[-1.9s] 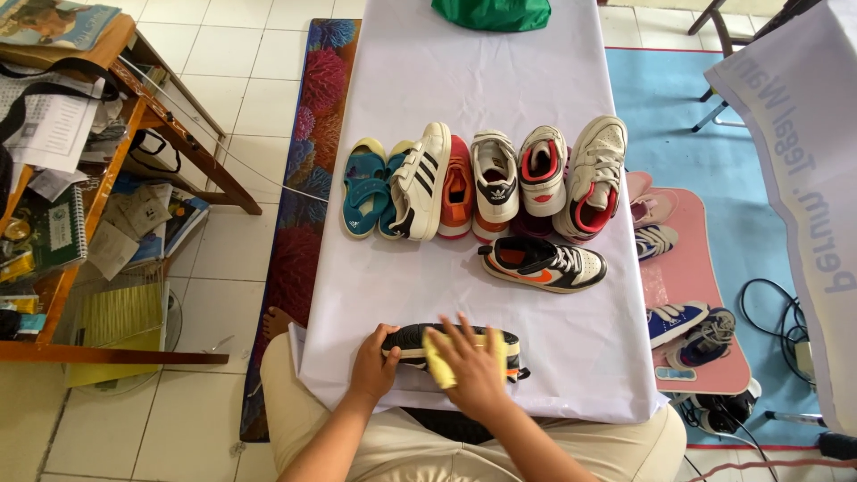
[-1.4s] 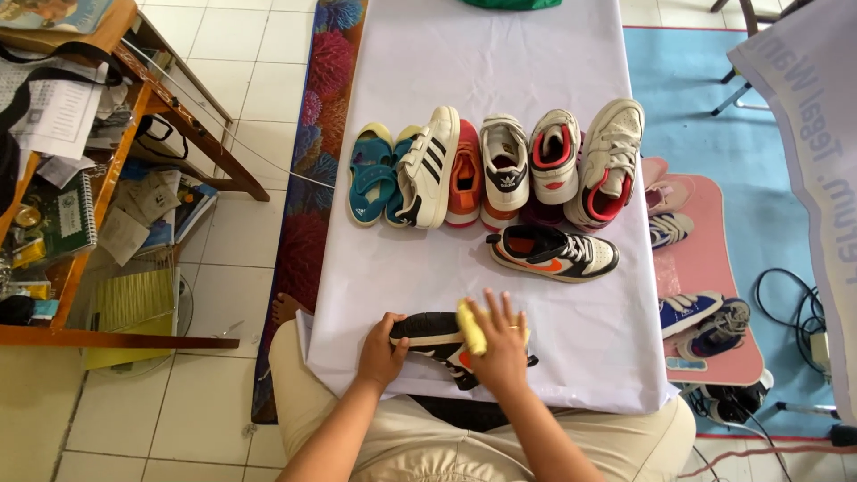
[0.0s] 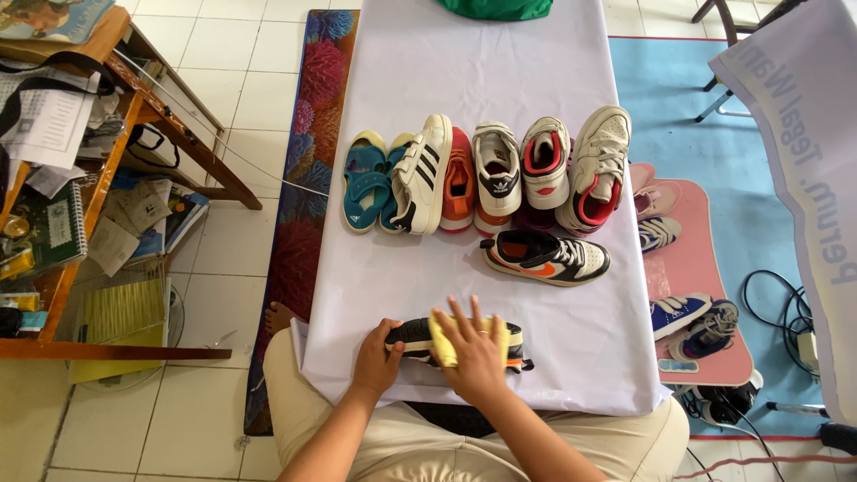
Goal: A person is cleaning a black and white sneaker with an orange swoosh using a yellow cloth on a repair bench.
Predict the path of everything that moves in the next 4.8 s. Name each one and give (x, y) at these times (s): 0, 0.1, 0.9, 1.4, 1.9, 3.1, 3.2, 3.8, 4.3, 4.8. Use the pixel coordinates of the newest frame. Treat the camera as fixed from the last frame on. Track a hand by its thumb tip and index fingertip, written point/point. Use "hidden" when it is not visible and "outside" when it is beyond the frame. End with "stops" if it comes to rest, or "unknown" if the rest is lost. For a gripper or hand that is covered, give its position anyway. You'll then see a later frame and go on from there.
black and white sneaker with orange swoosh: (454, 344) (455, 345) (456, 350) (455, 336) (454, 338) (446, 307) (441, 302) (445, 304) (467, 341) (464, 339)
yellow cloth: (465, 341) (447, 338) (519, 360) (462, 334) (465, 339) (538, 355) (537, 357) (536, 356) (520, 345) (422, 345)
left hand: (402, 342)/(402, 328) (401, 341)/(402, 329) (400, 344)/(400, 328) (404, 342)/(400, 326) (405, 343)/(399, 326) (403, 294)/(381, 316) (399, 290)/(374, 306) (414, 342)/(398, 295) (435, 372)/(420, 317) (431, 351)/(414, 324)
right hand: (431, 351)/(433, 310) (421, 352)/(416, 310) (508, 366)/(503, 337) (428, 353)/(423, 313) (451, 358)/(437, 324) (533, 349)/(526, 357) (533, 349)/(528, 357) (531, 352)/(530, 347) (507, 357)/(519, 330) (400, 372)/(390, 336)

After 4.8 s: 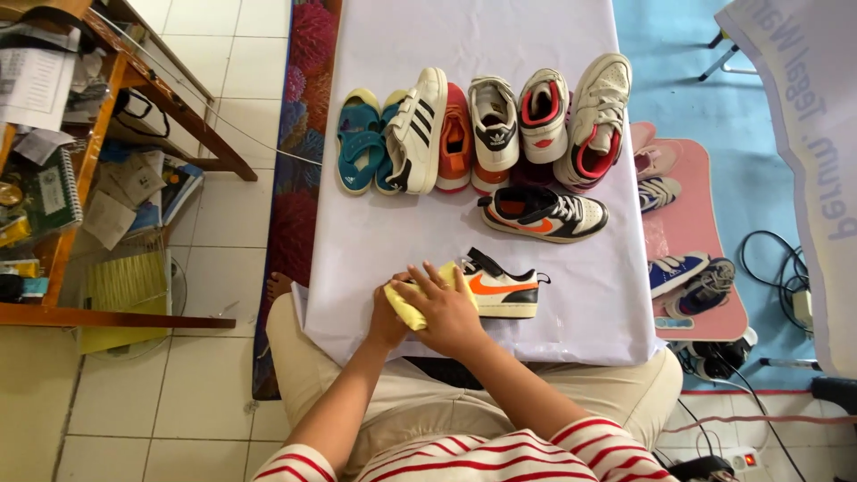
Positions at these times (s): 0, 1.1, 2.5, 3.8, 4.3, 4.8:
yellow cloth: (426, 296) (484, 285) (546, 301) (468, 298) (522, 298) (506, 292)
left hand: (435, 304)/(417, 279) (435, 296)/(418, 273) (415, 290)/(419, 279) stops
right hand: (405, 322)/(394, 288) (451, 301)/(454, 264) (538, 310)/(540, 279) (445, 320)/(436, 282) (512, 306)/(512, 275) (491, 303)/(485, 274)

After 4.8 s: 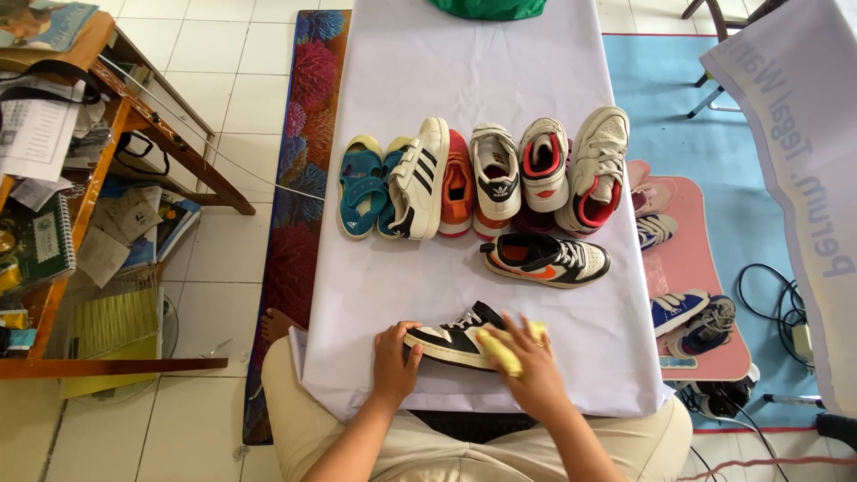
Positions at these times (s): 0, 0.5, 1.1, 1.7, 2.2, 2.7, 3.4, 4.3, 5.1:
yellow cloth: (508, 348) (447, 348) (456, 348) (457, 347) (457, 347) (498, 351) (527, 351) (498, 347) (450, 355)
right hand: (493, 359)/(485, 328) (438, 373)/(419, 332) (449, 372)/(428, 331) (449, 373)/(428, 331) (448, 373)/(429, 331) (485, 375)/(475, 332) (518, 360)/(516, 330) (468, 359)/(470, 326) (422, 387)/(415, 341)

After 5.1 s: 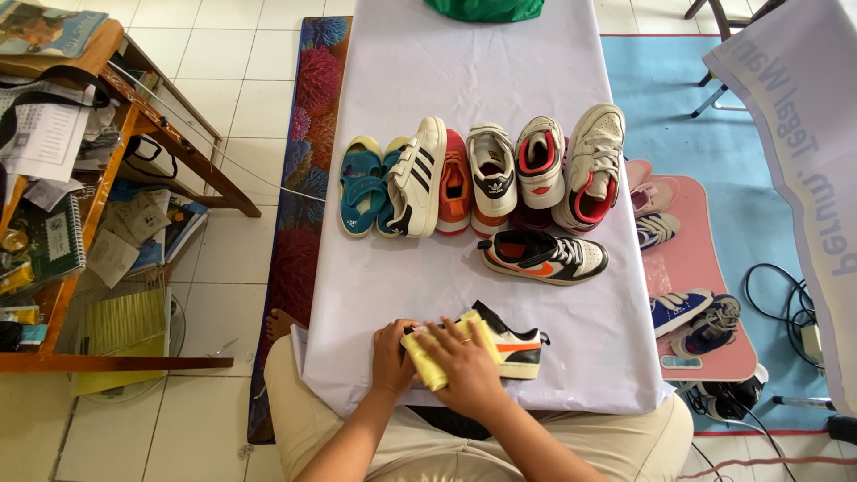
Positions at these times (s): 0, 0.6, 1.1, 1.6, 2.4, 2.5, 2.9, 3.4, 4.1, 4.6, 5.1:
yellow cloth: (447, 349) (451, 356) (469, 360) (499, 368) (537, 359) (532, 362) (514, 360) (463, 353) (449, 360) (496, 374) (531, 369)
right hand: (420, 380)/(413, 335) (440, 389)/(417, 345) (463, 392)/(438, 345) (490, 390)/(473, 348) (529, 367)/(530, 335) (526, 368)/(523, 338) (495, 375)/(493, 338) (426, 382)/(426, 335) (443, 397)/(415, 349) (481, 397)/(466, 358) (520, 381)/(524, 344)

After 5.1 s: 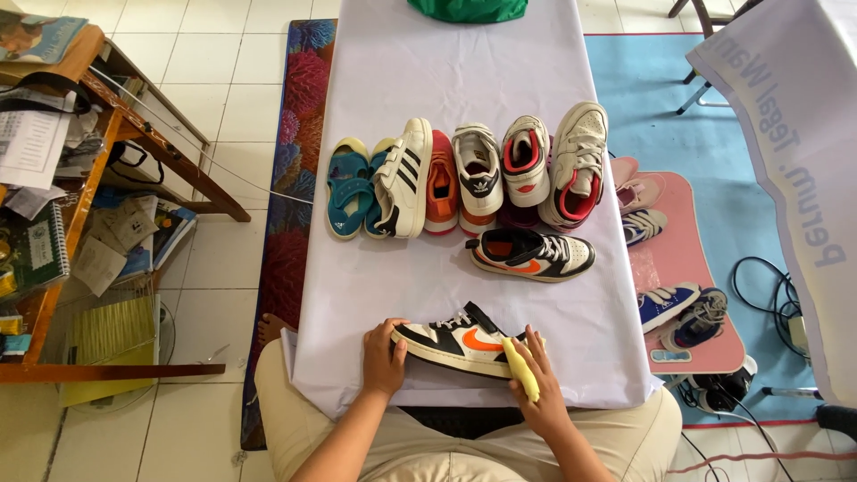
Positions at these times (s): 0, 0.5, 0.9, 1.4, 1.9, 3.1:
yellow cloth: (521, 367) (476, 352) (416, 356) (458, 364) (501, 373) (471, 348)
right hand: (510, 379)/(513, 341) (443, 375)/(440, 331) (396, 393)/(377, 343) (455, 401)/(425, 354) (487, 391)/(479, 355) (438, 370)/(434, 328)

